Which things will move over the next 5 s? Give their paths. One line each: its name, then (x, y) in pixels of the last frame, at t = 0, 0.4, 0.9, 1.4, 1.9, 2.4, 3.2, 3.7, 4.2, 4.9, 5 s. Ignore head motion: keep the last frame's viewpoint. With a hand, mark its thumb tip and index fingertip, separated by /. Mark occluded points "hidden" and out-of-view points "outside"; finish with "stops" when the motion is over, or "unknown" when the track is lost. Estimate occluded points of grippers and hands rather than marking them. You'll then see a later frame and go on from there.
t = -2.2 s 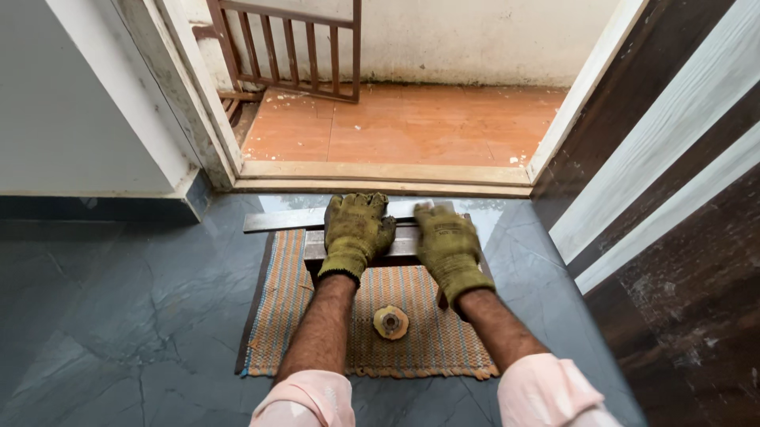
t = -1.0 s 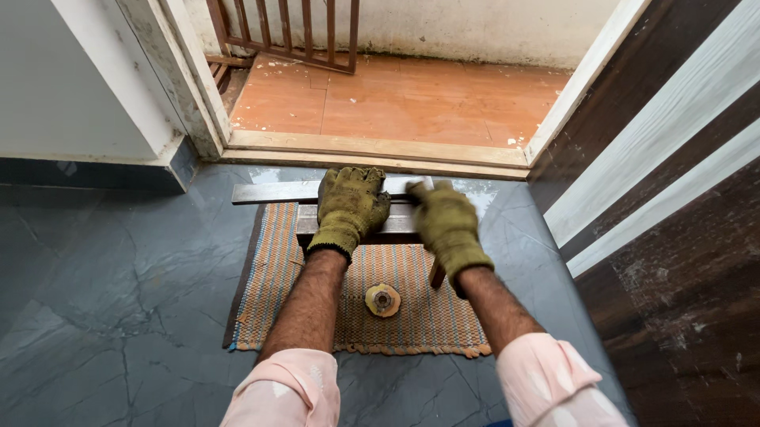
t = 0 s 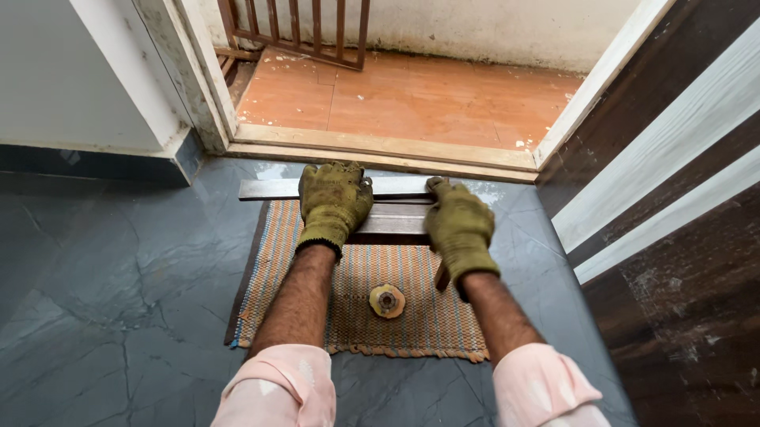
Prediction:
long steel angle bar: (341, 189) (341, 186) (343, 185) (342, 185) (337, 187) (339, 185) (339, 185) (340, 182) (350, 182) (411, 181) (415, 184)
left hand: (368, 178)/(355, 174) (371, 178)/(361, 179) (376, 179)/(360, 176) (360, 173)/(344, 179) (360, 170)/(347, 176) (357, 174)/(349, 181) (362, 174)/(351, 172) (360, 171)/(349, 170) (283, 165)/(253, 169) (344, 168)/(319, 170) (346, 168)/(324, 169)
right hand: (435, 206)/(420, 185) (434, 212)/(418, 191) (428, 205)/(414, 186) (429, 182)/(422, 181) (436, 188)/(431, 181) (436, 187)/(429, 189) (424, 186)/(418, 186) (438, 192)/(433, 182) (442, 191)/(436, 176) (435, 189)/(430, 186) (384, 197)/(378, 196)

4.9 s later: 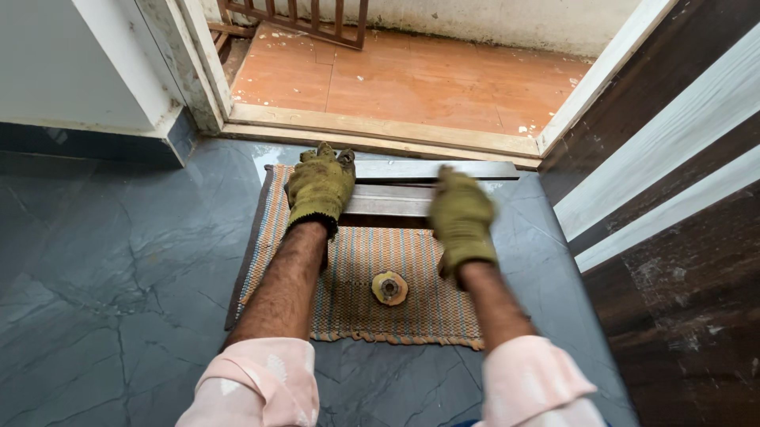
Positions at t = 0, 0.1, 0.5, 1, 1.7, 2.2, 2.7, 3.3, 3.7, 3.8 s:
long steel angle bar: (418, 171) (422, 174) (425, 175) (417, 176) (429, 179) (430, 177) (428, 177) (434, 180) (432, 176) (429, 171)
left hand: (349, 155)/(323, 157) (350, 155)/(327, 156) (345, 156)/(335, 158) (325, 152)/(336, 157) (322, 153)/(343, 156) (356, 163)/(345, 157) (367, 189)/(346, 162) (365, 188)/(359, 162) (364, 181)/(355, 159) (363, 180)/(352, 157)
right hand: (442, 180)/(437, 177) (390, 187)/(383, 185) (468, 182)/(462, 177) (467, 184)/(465, 177) (342, 183)/(336, 182) (370, 201)/(363, 196) (473, 164)/(470, 156) (437, 166)/(442, 180) (504, 168)/(499, 157) (490, 164)/(490, 160)

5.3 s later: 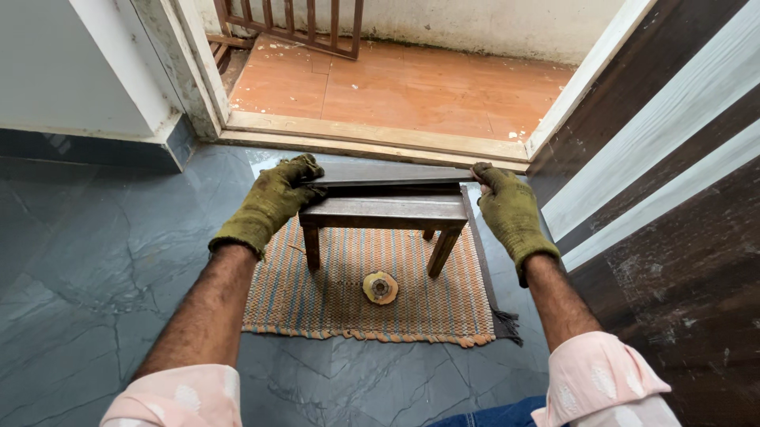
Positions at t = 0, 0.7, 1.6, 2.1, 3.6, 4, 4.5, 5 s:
long steel angle bar: (394, 186) (389, 181) (391, 187) (389, 188) (346, 180) (348, 181) stops
folded reddish-brown sandpaper: (477, 174) (491, 182) hidden hidden (454, 171) (455, 171) (460, 171) (425, 172)
left hand: (323, 195)/(319, 170) (323, 190)/(290, 169) (303, 194)/(290, 171) (308, 200)/(285, 174) (410, 195)/(410, 165) (413, 196)/(408, 171) (411, 195)/(407, 171) (410, 185)/(409, 170)
right hand: (487, 187)/(477, 170) (495, 186)/(486, 172) (420, 188)/(398, 166) (480, 195)/(480, 170) (460, 195)/(450, 168) (447, 192)/(440, 176) (456, 200)/(442, 172) (444, 197)/(427, 169)

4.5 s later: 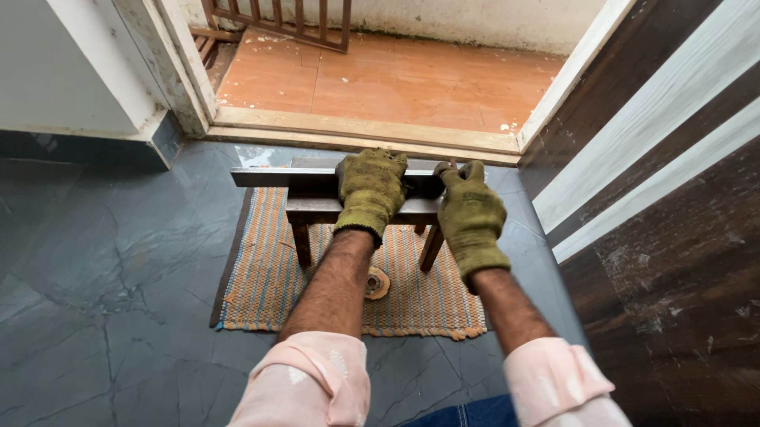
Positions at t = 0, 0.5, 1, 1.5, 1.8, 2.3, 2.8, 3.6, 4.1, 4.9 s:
folded reddish-brown sandpaper: (452, 167) (418, 169) (443, 169) (449, 167) (448, 171) (447, 177) (445, 171) (422, 166) (420, 278) (427, 280)
round yellow abrasive disc: (374, 283) (374, 283) (374, 283) (374, 283) (374, 283) (374, 283) (374, 283) (374, 283) (374, 283) (409, 266)
left hand: (404, 192)/(400, 167) (403, 182)/(402, 166) (402, 186)/(401, 164) (399, 188)/(402, 162) (399, 191)/(395, 167) (393, 193)/(391, 166) (387, 198)/(388, 172) (412, 195)/(400, 167) (406, 190)/(402, 166) (381, 187)/(391, 159)
right hand: (449, 197)/(434, 169) (438, 193)/(420, 166) (449, 192)/(435, 167) (443, 202)/(438, 166) (432, 204)/(430, 164) (432, 204)/(436, 167) (442, 200)/(434, 165) (429, 172)/(425, 157) (414, 275)/(418, 264) (419, 274)/(411, 254)

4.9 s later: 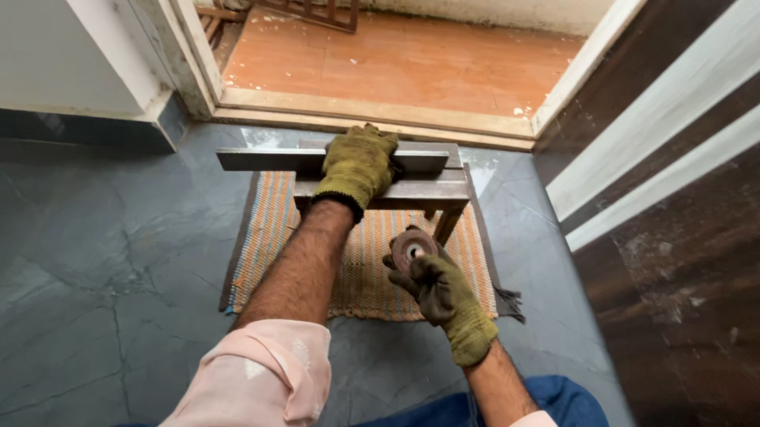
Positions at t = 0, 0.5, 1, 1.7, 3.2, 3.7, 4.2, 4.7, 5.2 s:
round yellow abrasive disc: (413, 250) (425, 170) (421, 169) (401, 170) (395, 169) (389, 168) (398, 166) (386, 179) (397, 172)
left hand: (385, 170)/(396, 140) (390, 175)/(393, 144) (394, 176)/(378, 146) (386, 177)/(380, 146) (367, 170)/(364, 148) (361, 172)/(366, 148) (365, 173)/(364, 150) (361, 179)/(365, 151) (364, 179)/(366, 146)
right hand: (423, 259)/(415, 239) (415, 172)/(422, 140) (402, 173)/(425, 150) (397, 167)/(405, 152) (382, 169)/(388, 158) (384, 160)/(398, 154) (387, 162)/(392, 149) (378, 182)/(401, 151) (391, 168)/(401, 151)

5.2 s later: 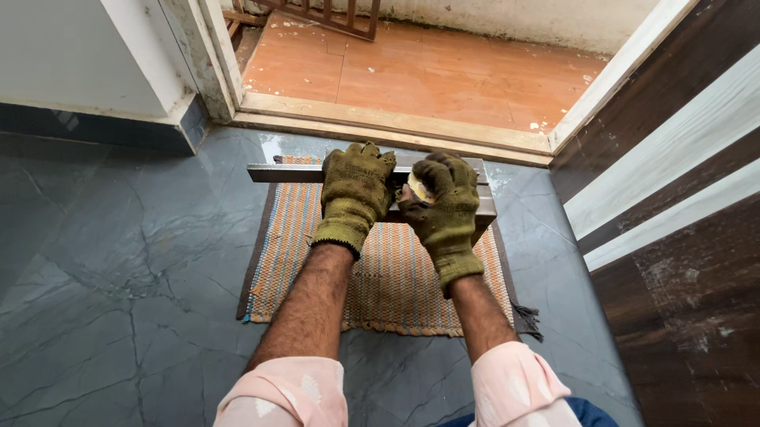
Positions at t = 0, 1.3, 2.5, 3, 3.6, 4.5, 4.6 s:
round yellow abrasive disc: (422, 189) (461, 188) (412, 180) (420, 188) (474, 184) (458, 189) (441, 189)
right hand: (414, 183)/(426, 167) (456, 197)/(451, 176) (398, 186)/(396, 162) (406, 197)/(410, 172) (458, 193)/(451, 171) (449, 181)/(460, 165) (436, 184)/(449, 165)

